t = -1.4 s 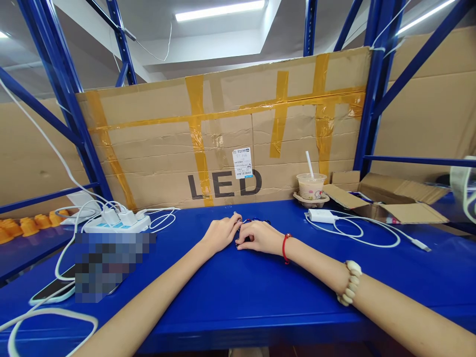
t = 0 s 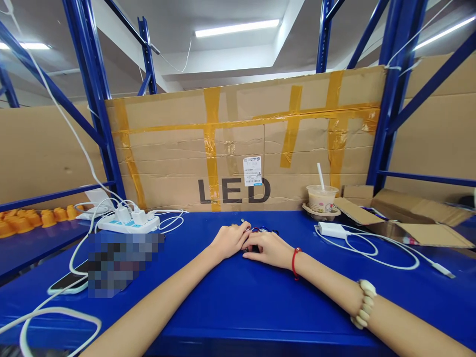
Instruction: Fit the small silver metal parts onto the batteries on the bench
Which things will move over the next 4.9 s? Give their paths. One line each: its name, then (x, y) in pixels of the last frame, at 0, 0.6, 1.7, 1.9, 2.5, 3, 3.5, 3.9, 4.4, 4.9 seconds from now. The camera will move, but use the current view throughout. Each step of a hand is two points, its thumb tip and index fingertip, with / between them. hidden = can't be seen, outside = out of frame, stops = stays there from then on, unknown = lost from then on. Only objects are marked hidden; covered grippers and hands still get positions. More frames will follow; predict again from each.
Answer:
right hand: (246, 255)/(244, 253) (246, 253)/(247, 254) (247, 252)/(248, 253) (248, 251)/(246, 252) (248, 252)/(241, 253) (248, 255)/(244, 256) (246, 256)/(244, 257) (245, 255)/(243, 255) (252, 228)/(250, 229) (254, 229)/(254, 228)

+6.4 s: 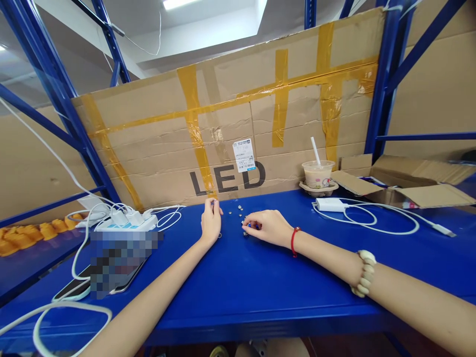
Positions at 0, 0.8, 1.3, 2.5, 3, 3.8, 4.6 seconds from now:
red and blue battery: (253, 224) (253, 222) (255, 223) (252, 215) (252, 216) (252, 220) (242, 218)
small silver metal part: hidden (214, 207) (224, 209) (240, 213) (241, 215) (239, 212) hidden
left hand: (217, 201)/(218, 202) (220, 203)/(221, 208) (231, 205)/(231, 210) (242, 216)/(244, 215) (244, 219)/(247, 217) (240, 217)/(243, 211) (241, 215)/(240, 212)
right hand: (245, 227)/(245, 228) (246, 219)/(252, 230) (248, 227)/(262, 235) (246, 217)/(243, 213) (247, 215)/(242, 217) (243, 221)/(239, 219) (242, 239)/(237, 237)

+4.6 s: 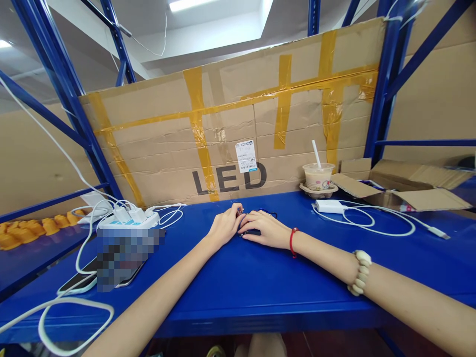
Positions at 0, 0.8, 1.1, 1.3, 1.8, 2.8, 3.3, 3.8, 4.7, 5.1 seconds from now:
right hand: (244, 237)/(239, 235) (248, 233)/(241, 232) (248, 233)/(240, 232) (249, 233)/(241, 233) (248, 226)/(242, 223) (251, 210)/(248, 209) (249, 214)/(250, 211) (250, 213)/(249, 211) (250, 215)/(251, 212) (251, 216)/(253, 219)

